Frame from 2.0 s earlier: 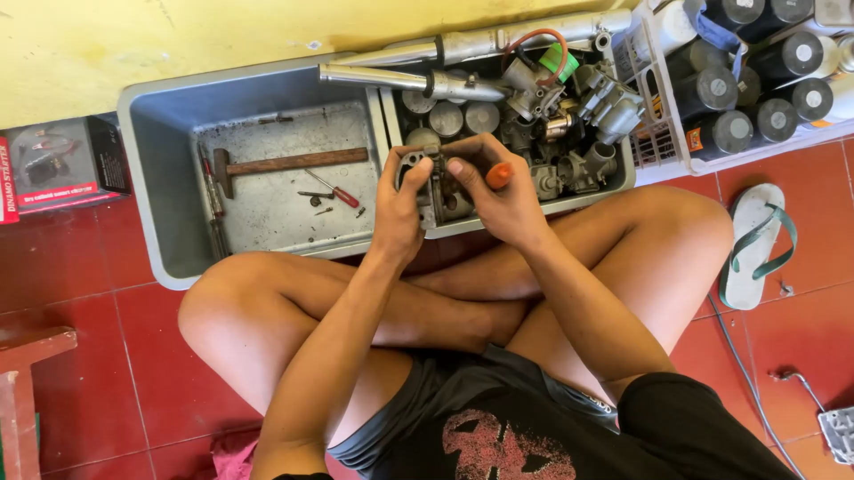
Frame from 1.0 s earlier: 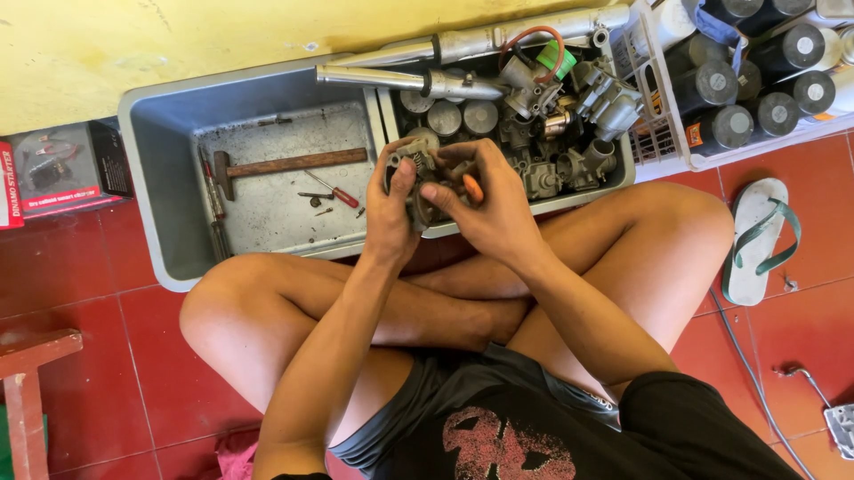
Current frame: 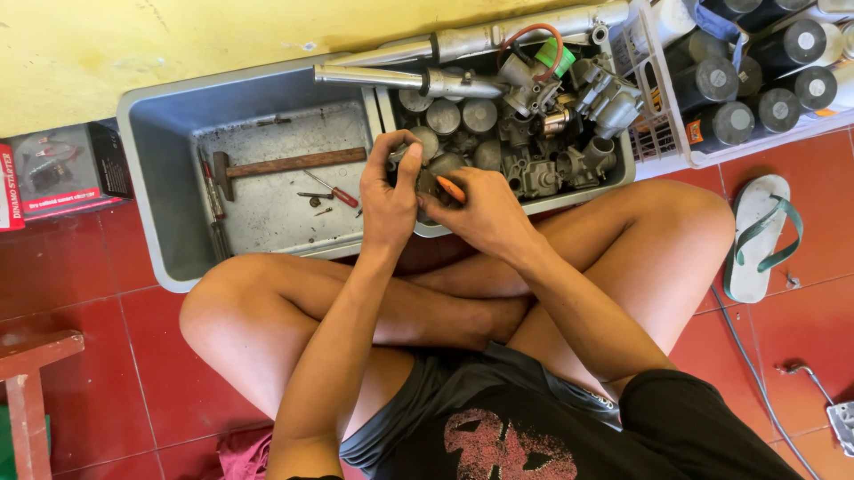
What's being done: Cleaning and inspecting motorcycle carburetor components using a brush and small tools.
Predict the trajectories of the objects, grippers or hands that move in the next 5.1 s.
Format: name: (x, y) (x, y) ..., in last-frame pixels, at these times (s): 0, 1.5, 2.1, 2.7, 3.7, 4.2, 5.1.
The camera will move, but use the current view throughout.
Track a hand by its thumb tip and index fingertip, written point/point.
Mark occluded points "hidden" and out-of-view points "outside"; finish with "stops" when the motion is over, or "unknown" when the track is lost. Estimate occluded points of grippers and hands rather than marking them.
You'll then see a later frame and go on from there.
round gray metal carburetor component: (422, 180) (421, 178) (424, 177) (420, 177) (426, 173) (423, 173) (406, 189)
orange-handled paintbrush: (452, 189) (447, 199) (455, 186) (454, 203) (446, 199) (445, 202) (511, 180)
left hand: (420, 148)/(421, 143) (401, 151)/(413, 136) (408, 152)/(416, 130) (392, 141)/(406, 127) (415, 150)/(424, 134) (400, 147)/(415, 131) (377, 147)/(414, 120)
right hand: (422, 204)/(456, 213) (411, 202)/(437, 175) (416, 194)/(436, 165) (415, 203)/(429, 155) (419, 190)/(448, 180) (423, 204)/(442, 175) (528, 138)/(481, 138)

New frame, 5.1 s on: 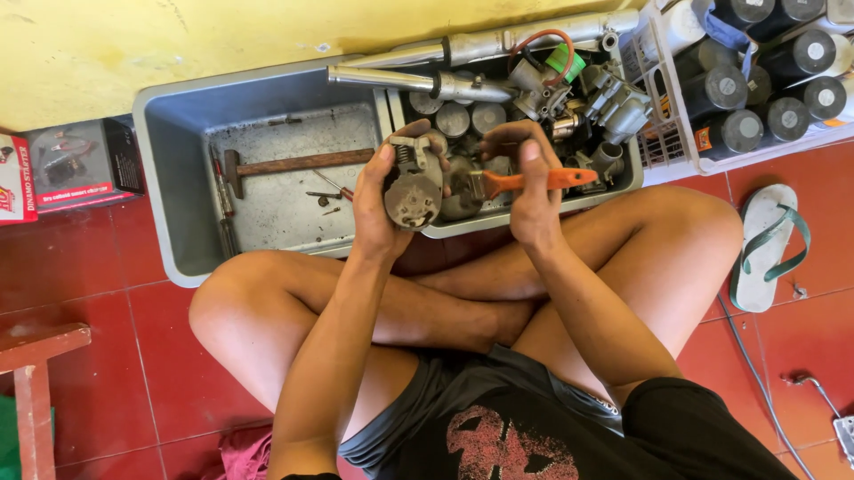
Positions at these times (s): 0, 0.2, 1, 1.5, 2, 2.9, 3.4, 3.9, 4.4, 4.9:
round gray metal carburetor component: (414, 188) (407, 203) (411, 225) (413, 223) (418, 223) (427, 188) (443, 211) (445, 211) (450, 212) (444, 207)
orange-handled paintbrush: (518, 181) (527, 176) (514, 184) (505, 192) (509, 195) (500, 200) (503, 189) (503, 185) (493, 181) (494, 178)
small metal coil spring: (404, 156) (399, 168) (403, 189) (403, 186) (409, 186) hidden hidden hidden hidden hidden
left hand: (387, 146)/(423, 121) (380, 166)/(429, 140) (394, 190)/(420, 172) (391, 188)/(424, 164) (402, 189)/(426, 170) (454, 188)/(426, 136) (425, 178)/(454, 153) (422, 173)/(451, 156) (430, 174)/(459, 166) (420, 170)/(451, 165)
right hand: (535, 139)/(488, 139) (543, 134)/(495, 157) (497, 152)/(477, 171) (487, 162)/(471, 181) (489, 158)/(465, 167) (451, 176)/(450, 168) (451, 187)/(457, 190) (454, 175)/(453, 179) (453, 178)/(465, 178) (451, 173)/(461, 169)

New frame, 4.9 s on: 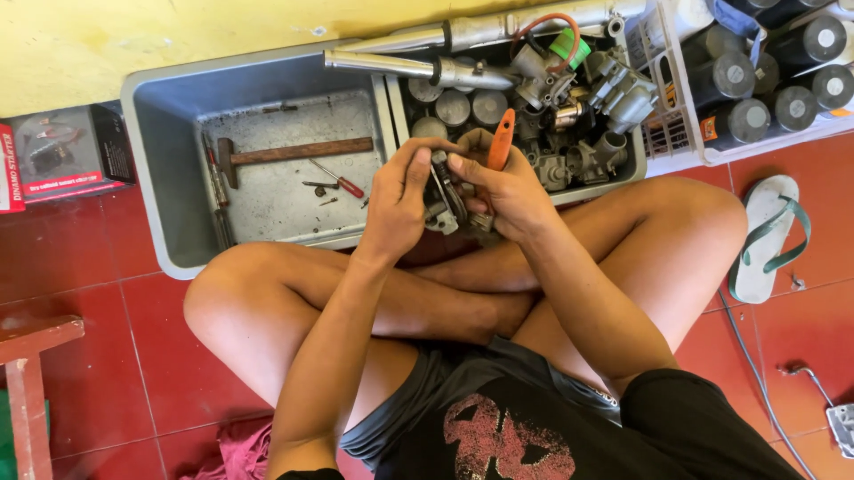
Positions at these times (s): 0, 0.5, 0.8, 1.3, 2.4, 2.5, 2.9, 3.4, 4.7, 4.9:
round gray metal carburetor component: (444, 195) (407, 181) (407, 185) (419, 195) (417, 182) (416, 183) (424, 172) (418, 172) (429, 205) (427, 206)
orange-handled paintbrush: (495, 165) (521, 154) (512, 158) (510, 169) (468, 194) (461, 198) (469, 191) (462, 194) (463, 209) (459, 211)
left hand: (420, 156)/(451, 151) (372, 132)/(405, 131) (371, 133)/(406, 137) (392, 147)/(410, 138) (399, 128)/(427, 138) (398, 126)/(426, 131) (399, 133)/(423, 122) (381, 140)/(406, 119) (404, 156)/(429, 151) (404, 154)/(429, 151)
right hand: (451, 159)/(461, 155) (561, 109)/(494, 117) (489, 145)/(491, 131) (480, 142)/(477, 155) (417, 208)/(431, 168) (415, 210)/(426, 165) (414, 204)/(435, 156) (416, 201)/(440, 154) (432, 163)/(424, 158) (429, 168)/(422, 162)

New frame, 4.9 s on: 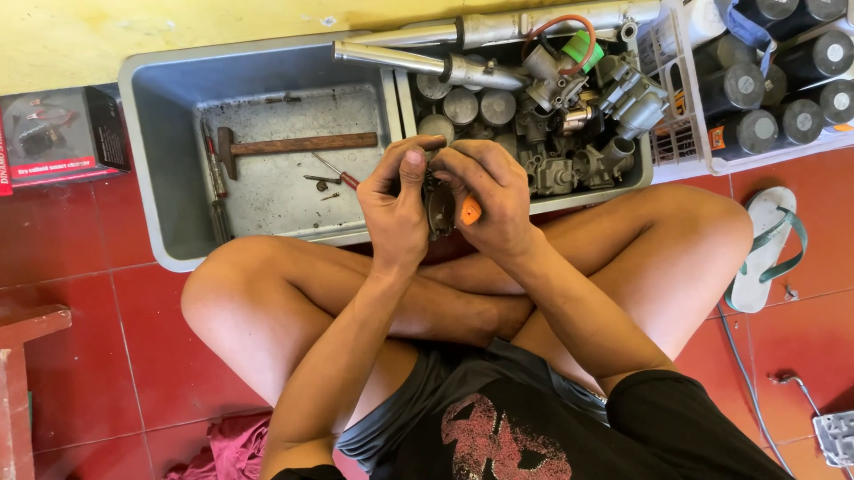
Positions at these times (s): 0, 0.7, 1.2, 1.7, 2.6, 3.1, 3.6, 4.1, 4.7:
round gray metal carburetor component: (439, 203) (448, 202) (449, 201) (441, 194) (411, 176) (426, 222) (428, 211) (426, 209) (230, 188)
orange-handled paintbrush: (471, 209) (491, 177) (509, 176) (500, 200) (474, 192) (514, 186) (522, 195) (517, 198) (363, 193)
small metal coil spring: hidden hidden hidden hidden (424, 180) (456, 162) (457, 167) (450, 169) (403, 162)
left hand: (418, 149)/(442, 147) (429, 154)/(454, 143) (444, 166)/(456, 141) (427, 164)/(451, 135) (372, 122)/(399, 125) (446, 171)/(451, 150) (449, 175)/(447, 157) (447, 173)/(444, 161) (174, 152)/(177, 136)
right hand: (443, 164)/(435, 158) (447, 164)/(470, 152) (461, 161)/(462, 156) (438, 177)/(456, 148) (430, 186)/(430, 190) (476, 170)/(470, 177) (468, 177)/(469, 161) (463, 179)/(463, 159) (339, 202)/(338, 152)

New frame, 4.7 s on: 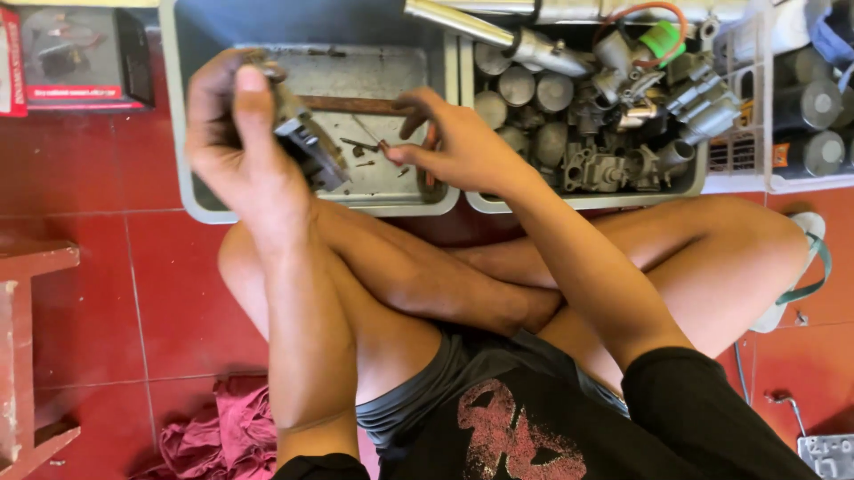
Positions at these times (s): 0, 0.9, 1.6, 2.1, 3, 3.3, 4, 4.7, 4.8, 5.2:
round gray metal carburetor component: (302, 131) (407, 185) (472, 192) (468, 186) (482, 215) (476, 199) (478, 190) (479, 182) (483, 185) (492, 200)
orange-handled paintbrush: (431, 157) hidden (378, 171) stops
small red-handled screwdriver: (382, 144) (510, 150) (569, 180) (601, 177) (566, 199) (582, 204) (549, 228) (577, 160) (582, 166) (582, 189)
small metal coil spring: (498, 129) (422, 105) (503, 153) (500, 152) (509, 165) (522, 185) (517, 168) (513, 152) (523, 167) (535, 186)
left hand: (249, 79)/(252, 60) (419, 125)/(415, 93) (508, 162)/(512, 140) (503, 166)/(508, 144) (505, 170)/(515, 150) (524, 189)/(530, 172) (540, 240)/(528, 226) (522, 166)/(525, 146) (534, 176)/(539, 156) (540, 185)/(548, 174)
right hand: (395, 163)/(399, 108) (519, 167)/(501, 132) (562, 182)/(553, 165) (597, 184)/(592, 171) (569, 201)/(557, 184) (587, 207)/(575, 200) (576, 227)/(594, 219) (576, 162)/(563, 149) (595, 162)/(576, 155) (589, 184)/(578, 185)

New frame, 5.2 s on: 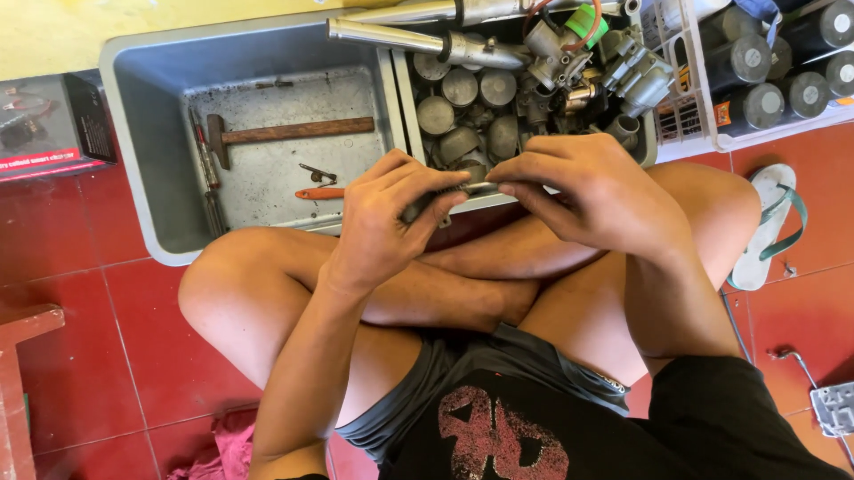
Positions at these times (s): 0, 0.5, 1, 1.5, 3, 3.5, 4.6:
round gray metal carburetor component: (419, 209) (420, 214) (420, 219) (425, 212) (409, 180) (419, 200) (417, 212)
small red-handled screwdriver: (502, 185) (486, 193) (485, 167) (487, 192) (503, 117) (491, 156) (483, 163)
small metal coil spring: (458, 189) (464, 193) (441, 162) (443, 170) (495, 118) (471, 153) (458, 168)
left hand: (462, 188)/(467, 177) (465, 191)/(465, 181) (441, 173)/(444, 154) (449, 178)/(455, 168) (369, 124)/(408, 128) (393, 143)/(423, 139) (405, 168)/(430, 149)
right hand: (510, 180)/(500, 181) (498, 194)/(504, 188) (474, 180)/(473, 149) (467, 185)/(458, 156) (500, 128)/(503, 78) (485, 155)/(470, 144) (476, 175)/(470, 152)

